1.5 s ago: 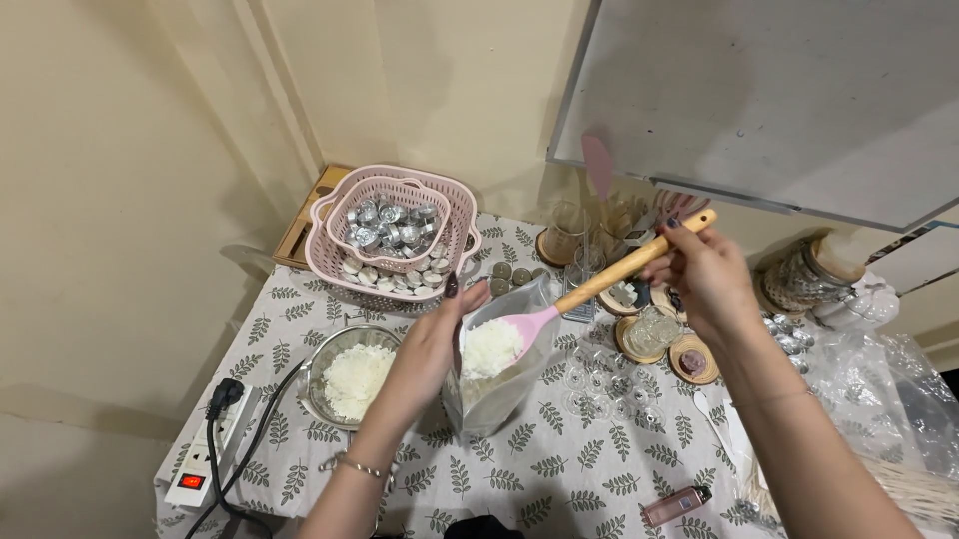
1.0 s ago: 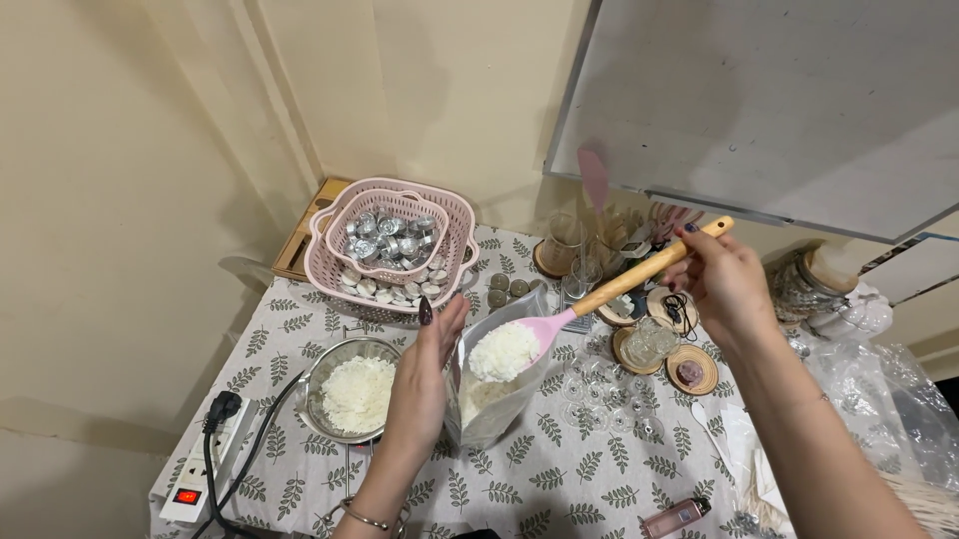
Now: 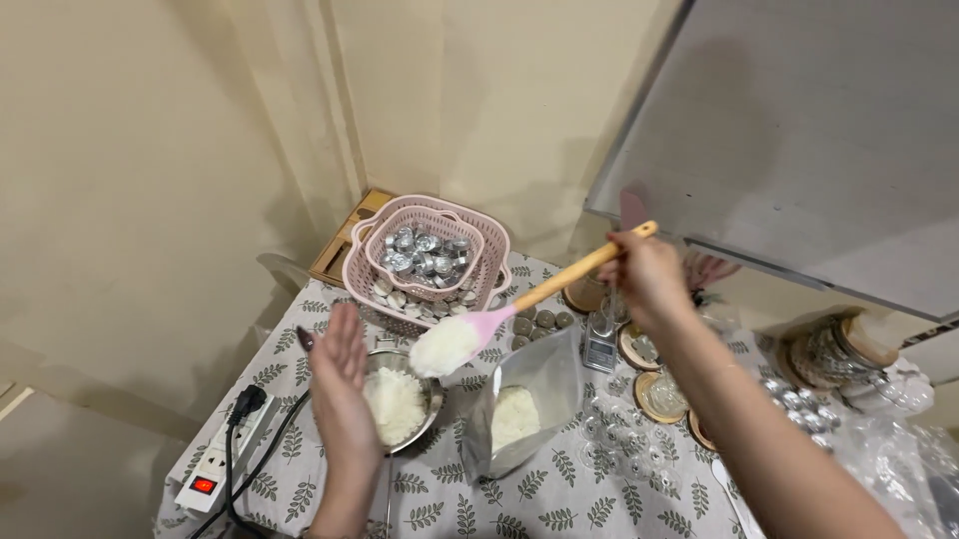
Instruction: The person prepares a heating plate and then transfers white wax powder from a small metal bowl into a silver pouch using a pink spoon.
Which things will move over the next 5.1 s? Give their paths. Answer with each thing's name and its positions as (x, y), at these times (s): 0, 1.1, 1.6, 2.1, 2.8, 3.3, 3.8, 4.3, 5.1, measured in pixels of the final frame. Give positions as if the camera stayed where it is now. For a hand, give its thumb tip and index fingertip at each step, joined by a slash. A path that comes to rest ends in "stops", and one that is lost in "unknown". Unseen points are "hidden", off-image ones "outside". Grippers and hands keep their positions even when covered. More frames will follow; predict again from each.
pink silicone spoon with wooden handle: (529, 299) (660, 312) (608, 354) (509, 382) (530, 385) (582, 349) (607, 339) (624, 333) (463, 314)
silver resealable pouch of wax: (523, 404) (523, 404) (517, 403) (510, 418) (521, 419) (519, 409) (512, 412) stops
left hand: (309, 338)/(338, 304) (406, 354)/(418, 335) (486, 379)/(491, 350) (482, 368)/(493, 351) (483, 371)/(498, 351) (483, 368)/(497, 354) (432, 340)/(470, 318) (428, 341)/(469, 325) (271, 355)/(317, 325)
right hand: (620, 233)/(610, 243) (828, 252)/(829, 247) (684, 319)/(682, 310) (528, 368)/(524, 366) (559, 338)/(555, 342) (657, 279)/(646, 290) (706, 273)/(692, 282) (724, 273)/(708, 277) (523, 257)/(520, 266)

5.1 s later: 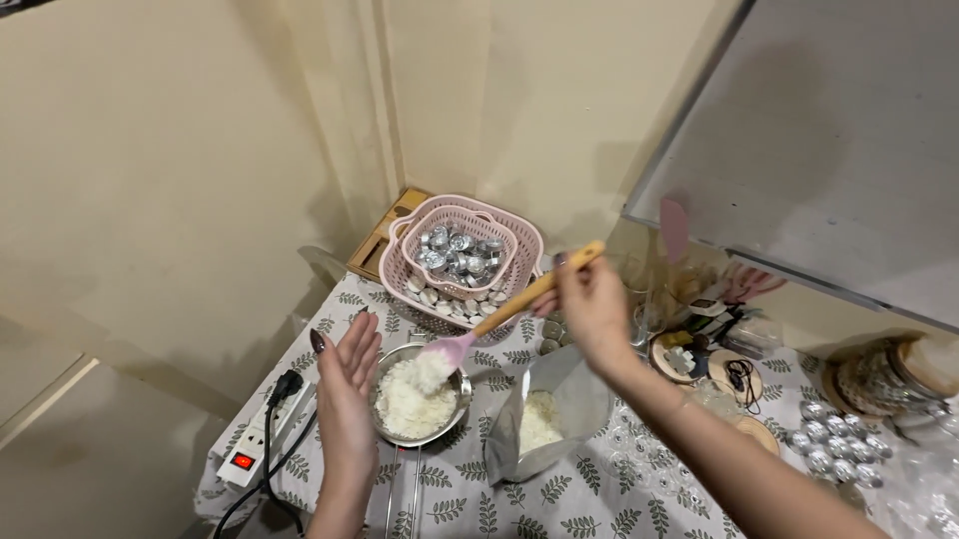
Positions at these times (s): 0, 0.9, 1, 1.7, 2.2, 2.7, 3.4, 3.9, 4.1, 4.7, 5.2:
pink silicone spoon with wooden handle: (502, 314) (658, 358) (596, 372) (544, 395) (548, 402) (592, 373) (623, 355) (634, 347) (642, 346) (599, 303) (487, 320)
left hand: (320, 345)/(362, 318) (487, 353)/(509, 337) (506, 361)/(521, 347) (513, 380)/(528, 361) (506, 374)/(507, 369) (545, 348)/(565, 342) (527, 362)/(545, 346) (491, 350)/(525, 341) (487, 350)/(521, 342) (359, 354)/(369, 326) (328, 371)/(339, 344)
right hand: (565, 260)/(561, 270) (763, 332)/(751, 316) (627, 390)/(621, 366) (561, 376)/(559, 378) (569, 376)/(569, 380) (646, 324)/(639, 331) (714, 282)/(706, 296) (740, 283)/(731, 292) (756, 281)/(745, 288) (711, 250)/(700, 259) (533, 279)/(531, 272)

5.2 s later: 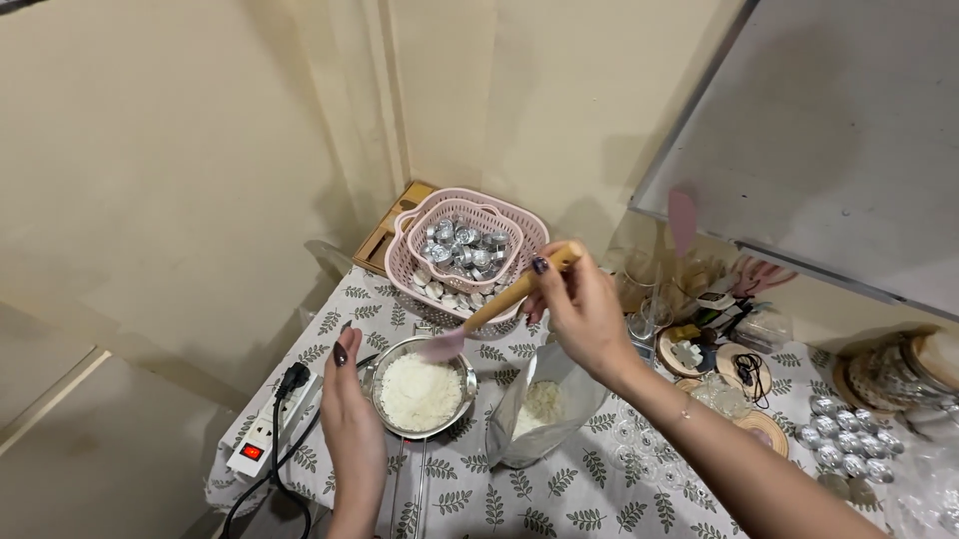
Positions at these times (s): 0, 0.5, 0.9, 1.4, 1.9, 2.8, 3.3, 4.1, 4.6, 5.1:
pink silicone spoon with wooden handle: (493, 307) (693, 297) (571, 372) (539, 380) (586, 360) (636, 339) (639, 343) (608, 284) (478, 315) (670, 283)
left hand: (338, 357)/(348, 332) (421, 359)/(431, 331) (519, 371)/(517, 345) (510, 364)/(516, 349) (510, 369)/(509, 348) (507, 363)/(511, 361) (484, 377)/(511, 365) (329, 352)/(370, 323) (314, 374)/(338, 344) (332, 365)/(357, 337)
right hand: (539, 266)/(537, 260) (870, 246)/(856, 256) (575, 360)/(580, 349) (556, 346)/(552, 350) (651, 305)/(642, 313) (750, 273)/(741, 282) (753, 270)/(746, 276) (724, 215)/(715, 226) (518, 277)/(521, 269) (906, 209)/(887, 219)

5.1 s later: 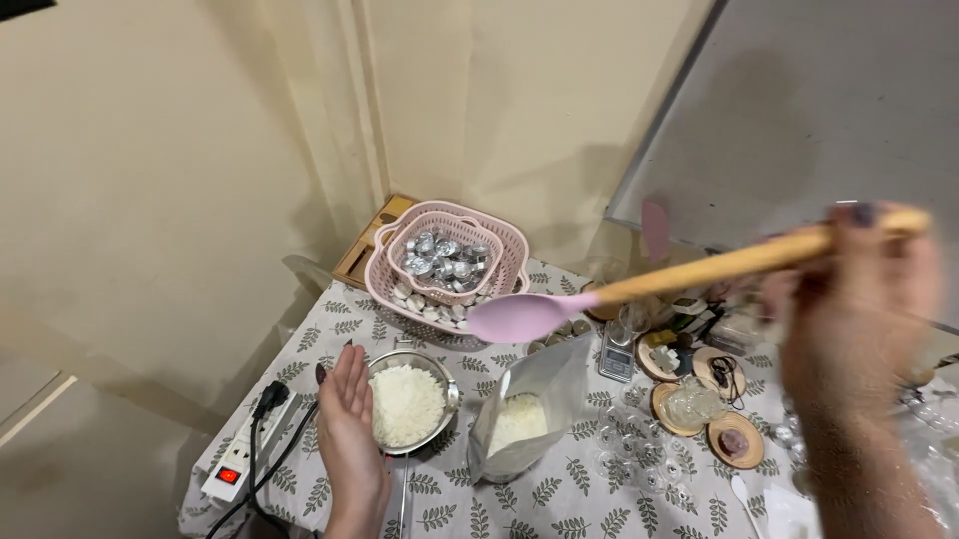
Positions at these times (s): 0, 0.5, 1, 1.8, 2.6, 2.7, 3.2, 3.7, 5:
pink silicone spoon with wooden handle: (652, 283) (555, 375) (536, 397) (567, 361) (614, 337) (616, 335) (636, 334) (649, 336) (490, 318)
left hand: (324, 375)/(347, 348) (498, 378)/(499, 351) (500, 377)/(503, 360) (491, 371)/(486, 363) (497, 362)/(509, 353) (495, 363)/(509, 353) (450, 359)/(469, 341) (309, 354)/(330, 327) (317, 372)/(334, 348)
right hand: (860, 208)/(844, 218) (584, 344)/(592, 332) (545, 368)/(550, 365) (629, 290)/(624, 301) (722, 255)/(709, 271) (725, 256)/(713, 271) (747, 264)/(740, 273) (756, 271)/(751, 281) (548, 268)/(540, 272)

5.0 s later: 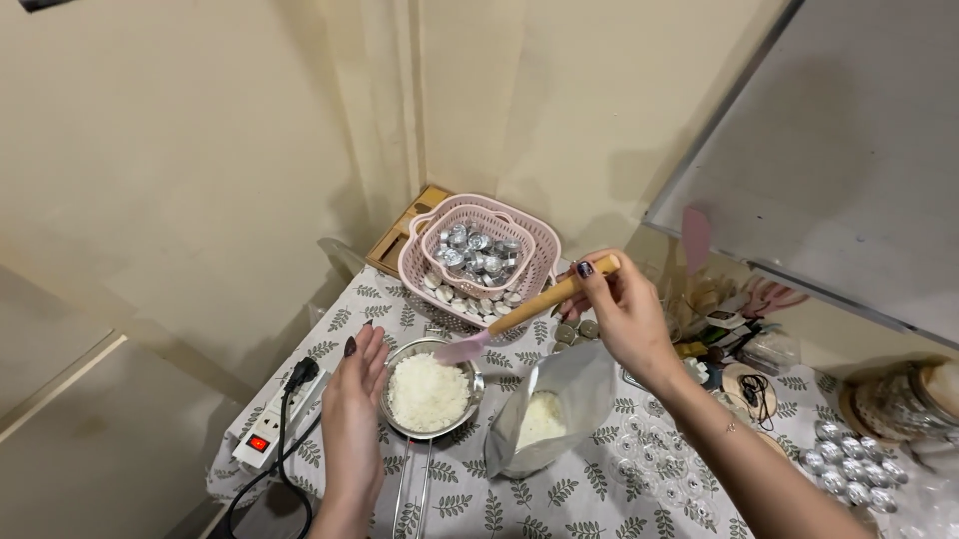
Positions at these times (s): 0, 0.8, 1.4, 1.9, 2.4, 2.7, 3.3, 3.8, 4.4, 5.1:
pink silicone spoon with wooden handle: (523, 313) (659, 356) (709, 339) (751, 319) (714, 323) (735, 327) (743, 329) (660, 347) (726, 365) (697, 276)
left hand: (351, 351)/(366, 329) (481, 363)/(505, 345) (604, 397)/(603, 324) (589, 391)/(584, 370) (566, 392)/(563, 389) (573, 404)/(570, 395) (593, 401)/(586, 382) (651, 368)/(652, 340) (725, 369)/(711, 338) (603, 363)/(600, 326)
right hand: (587, 268)/(578, 271) (776, 296)/(755, 284) (895, 280)/(869, 283) (945, 214)/(914, 222) (876, 264)/(854, 268) (927, 270)/(901, 275) (941, 291)/(914, 295) (750, 409)/(742, 407) (734, 377)/(729, 356) (699, 274)/(704, 268)

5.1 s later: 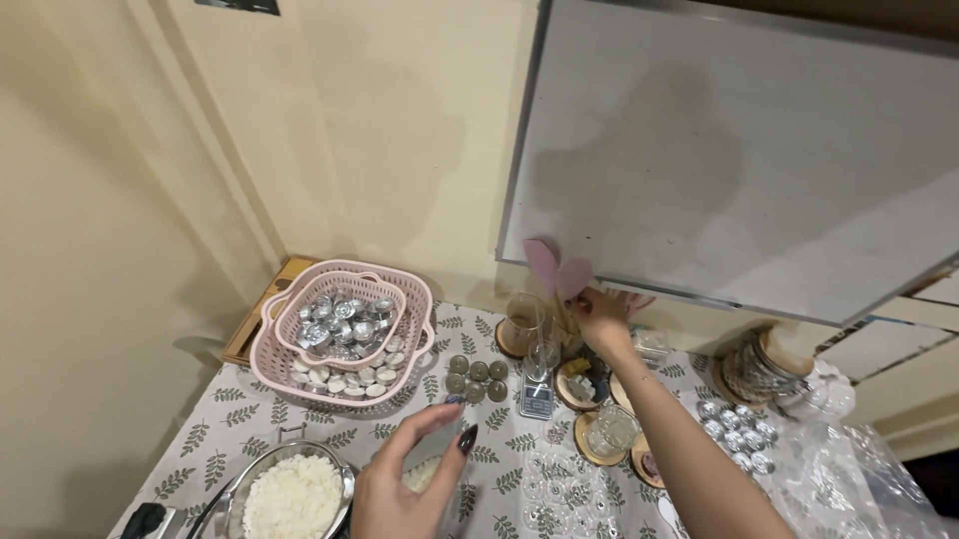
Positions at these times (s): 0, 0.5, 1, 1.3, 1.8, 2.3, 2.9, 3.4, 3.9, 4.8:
pink silicone spoon with wooden handle: (571, 304) (556, 318) stops
silver resealable pouch of wax: (430, 478) (430, 478) (446, 536) outside outside outside outside outside outside (448, 390)
left hand: (456, 450)/(451, 405) (463, 481)/(407, 397) (430, 486)/(432, 486) (464, 530)/(476, 532) outside (456, 534)/(450, 519) (371, 532)/(366, 519) (353, 537)/(352, 522) (383, 492)/(394, 475) (467, 319)/(457, 327)
right hand: (573, 301)/(577, 293) (553, 328)/(557, 311) (487, 462)/(474, 452) (532, 534)/(529, 519) outside/(526, 536) (566, 537)/(559, 520) (574, 535)/(566, 516) outside/(577, 523) (565, 538)/(551, 515) (473, 372)/(455, 368)

